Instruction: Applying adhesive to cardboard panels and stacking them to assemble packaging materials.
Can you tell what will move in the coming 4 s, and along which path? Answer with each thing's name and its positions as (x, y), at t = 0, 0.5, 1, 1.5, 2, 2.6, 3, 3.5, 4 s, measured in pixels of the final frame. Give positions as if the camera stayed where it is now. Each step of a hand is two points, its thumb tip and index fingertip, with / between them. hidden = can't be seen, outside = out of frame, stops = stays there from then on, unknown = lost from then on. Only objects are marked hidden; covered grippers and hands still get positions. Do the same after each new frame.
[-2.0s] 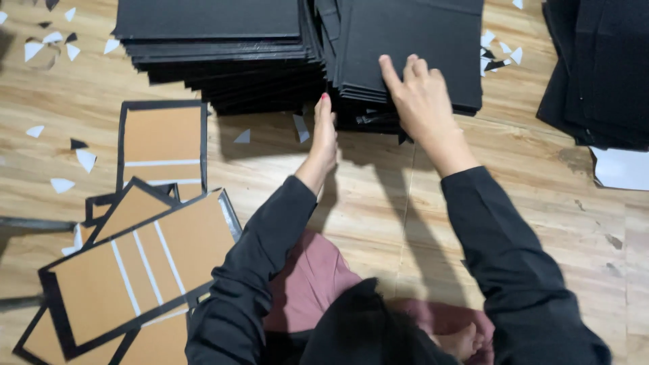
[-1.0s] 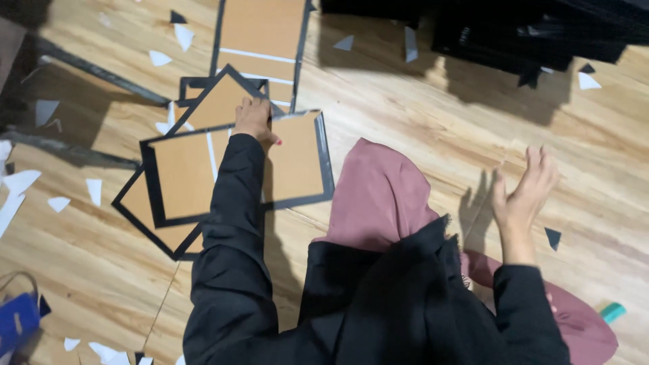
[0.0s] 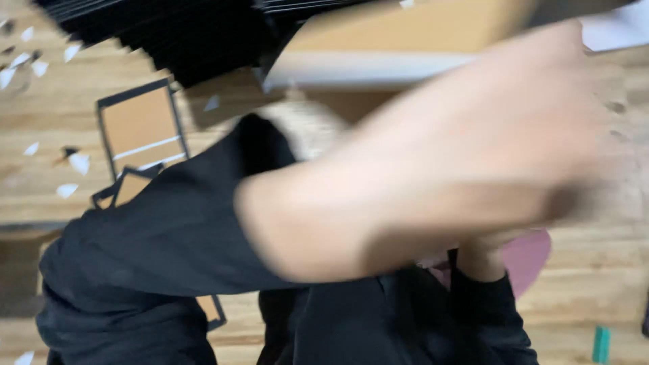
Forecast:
tan cardboard panel with black border and white stripes: (406, 46) (485, 125) (467, 107) (455, 95) (419, 106) (415, 103) (419, 99) (416, 101) (415, 103)
left hand: (516, 89)/(503, 114) (503, 142)/(500, 124) (444, 171)/(449, 166) (395, 150)/(400, 150) (380, 157)/(370, 155) (386, 166)/(376, 147) (388, 181)/(381, 169) (383, 177)/(381, 174) (385, 175)/(382, 173)
right hand: (441, 178)/(454, 160) (506, 184)/(515, 179) outside (461, 170)/(460, 165) (401, 184)/(410, 181) (385, 187)/(385, 184) (399, 186)/(400, 180) (402, 185)/(403, 179) (396, 184)/(396, 178)

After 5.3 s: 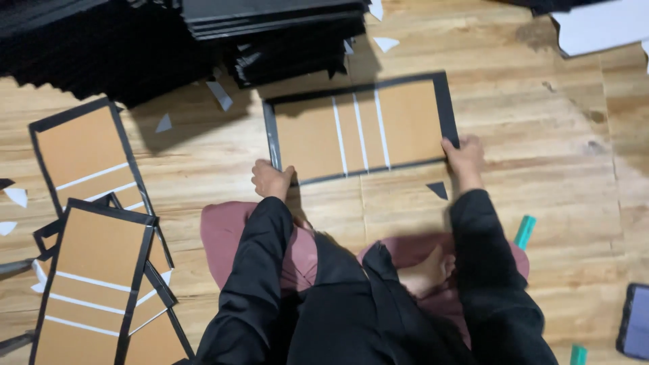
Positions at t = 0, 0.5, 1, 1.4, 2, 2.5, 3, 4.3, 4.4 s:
tan cardboard panel with black border and white stripes: (360, 130) (269, 136) outside outside (85, 243) stops
fanned stack of cardboard panels with white flaps: hidden (518, 103) (518, 103) (518, 103) (562, 107) (548, 114) (540, 129) (520, 113) (515, 109)
left hand: (290, 169)/(268, 165) (320, 182)/(345, 202) (280, 217)/(275, 219) (190, 233)/(174, 235) (507, 178)/(509, 176) (538, 149)/(529, 159) (495, 175)/(494, 172) (477, 250)/(534, 212) (419, 217)/(464, 212)

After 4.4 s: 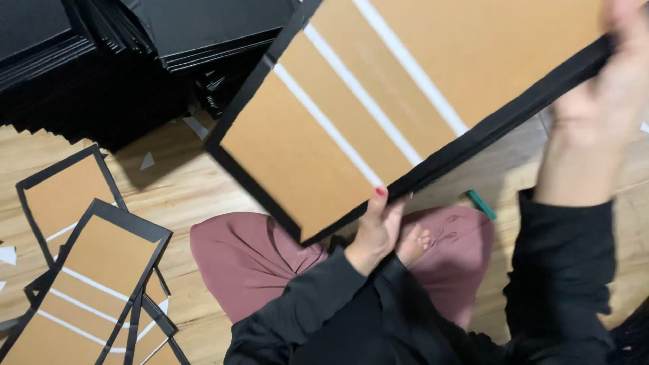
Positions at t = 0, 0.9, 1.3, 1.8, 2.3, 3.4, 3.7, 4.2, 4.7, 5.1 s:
fanned stack of cardboard panels with white flaps: (426, 86) (389, 158) (358, 140) (350, 147) (351, 144) (353, 147) (349, 150) (341, 152) stops
left hand: (380, 184)/(416, 177) (329, 194)/(328, 196) (283, 186)/(280, 194) (270, 208)/(258, 221) (342, 148)/(337, 120) (335, 146)/(336, 123) (330, 172)/(338, 145) (367, 166)/(396, 148) (354, 166)/(364, 155) (339, 182)/(361, 158)
right hand: (596, 10)/outside (419, 176)/(420, 186) (386, 161)/(389, 179) (385, 174)/(383, 188) (376, 181)/(375, 189) (372, 185)/(383, 178) (365, 181)/(380, 171) (363, 186)/(373, 170) (398, 185)/(402, 168) (467, 214)/(468, 189)

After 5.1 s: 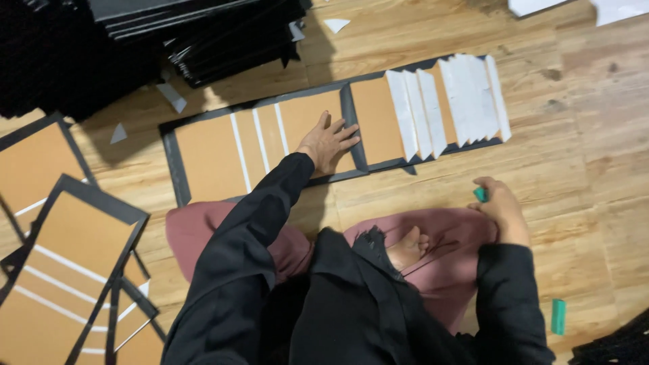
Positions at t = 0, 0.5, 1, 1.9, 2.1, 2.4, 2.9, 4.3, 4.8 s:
green plastic smoothing tool: (483, 196) (480, 162) (339, 77) (360, 159) (344, 99) (351, 120) (404, 183) (389, 173) (411, 173)
left hand: (331, 167)/(357, 141) (344, 171)/(352, 139) (341, 161)/(344, 138) (337, 160)/(340, 142) (337, 159)/(337, 143) (336, 158)/(338, 140) (358, 170)/(365, 144) (366, 147)/(374, 134) (355, 150)/(367, 133)
right hand: (470, 207)/(475, 180) (471, 171)/(482, 154) (342, 92)/(344, 80) (357, 165)/(362, 159) (348, 110)/(352, 103) (351, 131)/(358, 123) (405, 173)/(404, 173) (380, 166)/(380, 167) (415, 169)/(412, 159)

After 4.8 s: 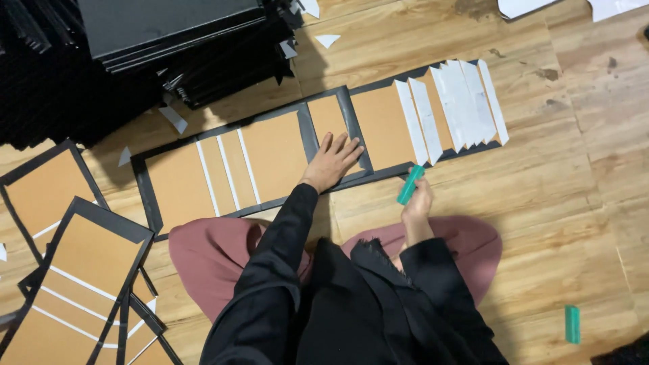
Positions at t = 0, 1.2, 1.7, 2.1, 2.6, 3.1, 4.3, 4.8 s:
green plastic smoothing tool: (411, 185) (358, 131) (346, 87) (367, 160) (372, 194) (388, 181) (407, 191) (405, 184)
left hand: (352, 164)/(363, 147) (349, 158)/(348, 153) (348, 159)/(348, 154) (346, 162)/(347, 157) (332, 211)/(336, 184) (307, 207)/(313, 182) (355, 185)/(357, 155) (397, 159)/(412, 150)
right hand: (415, 180)/(411, 170) (355, 136)/(362, 129) (345, 97)/(350, 89) (365, 167)/(372, 157) (372, 200)/(376, 190) (372, 183)/(382, 173) (389, 182)/(400, 183) (382, 184)/(396, 181)

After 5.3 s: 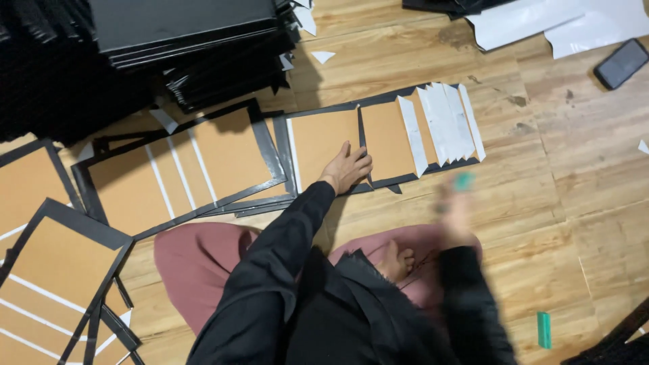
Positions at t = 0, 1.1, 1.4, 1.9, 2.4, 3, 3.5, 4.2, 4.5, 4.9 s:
green plastic smoothing tool: (463, 182) (561, 167) (543, 226) (533, 224) (534, 223) (598, 264) (597, 289) (564, 236) (421, 128) (365, 119)
left hand: (356, 177)/(369, 167) (364, 191)/(368, 167) (364, 189)/(368, 167) (366, 188)/(372, 165) (367, 185)/(375, 163) (366, 182)/(373, 162) stops
right hand: (450, 187)/(444, 184) (551, 169)/(583, 161) (540, 220)/(552, 226) (530, 221)/(538, 227) (529, 225)/(538, 227) (573, 259)/(573, 265) (582, 282)/(592, 293) (566, 241)/(559, 226) (428, 125)/(432, 122) (365, 129)/(367, 115)

